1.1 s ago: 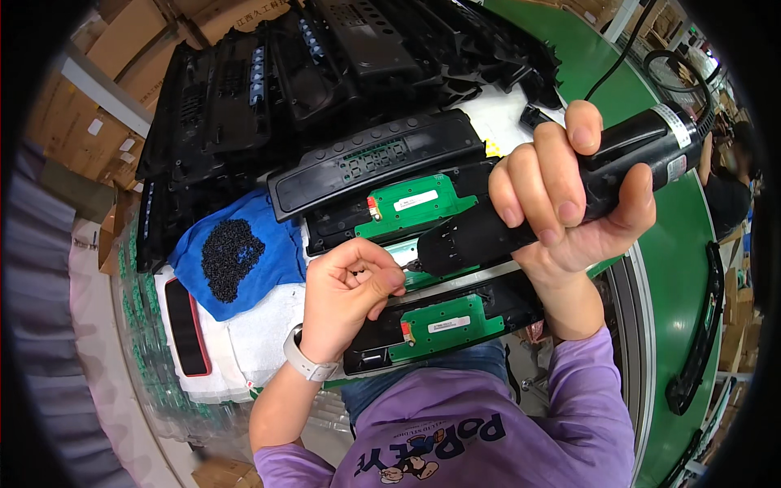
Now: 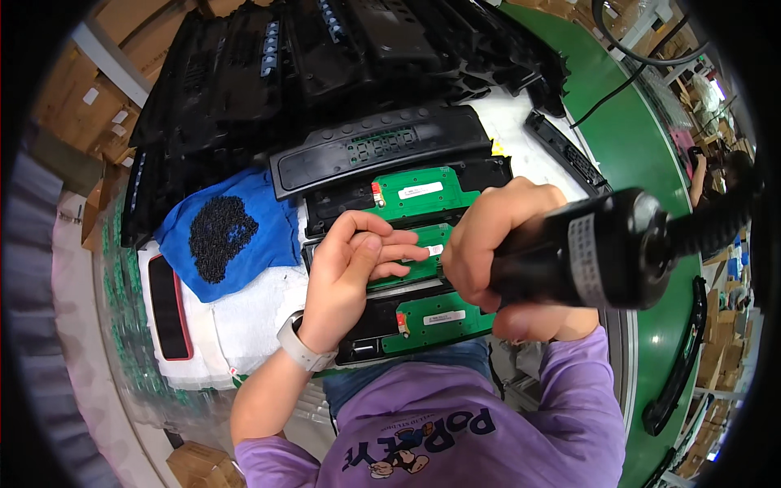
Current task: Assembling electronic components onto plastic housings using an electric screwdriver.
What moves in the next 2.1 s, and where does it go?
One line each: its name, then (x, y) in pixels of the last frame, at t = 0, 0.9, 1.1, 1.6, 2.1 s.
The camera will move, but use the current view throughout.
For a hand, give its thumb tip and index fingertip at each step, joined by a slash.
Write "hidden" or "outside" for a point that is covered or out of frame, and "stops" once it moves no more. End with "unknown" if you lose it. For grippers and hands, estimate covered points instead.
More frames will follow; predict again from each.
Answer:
black electric screwdriver: (555, 256) (582, 202) (583, 202) (555, 185) (472, 176)
left hand: (376, 233)/(389, 228) (399, 249)/(395, 257) (406, 255)/(399, 258) (399, 249)/(395, 253) (322, 218)/(332, 209)
right hand: (482, 344)/(481, 276) (684, 212)/(631, 155) (682, 211)/(627, 154) (636, 140)/(574, 107) (416, 253)/(399, 191)

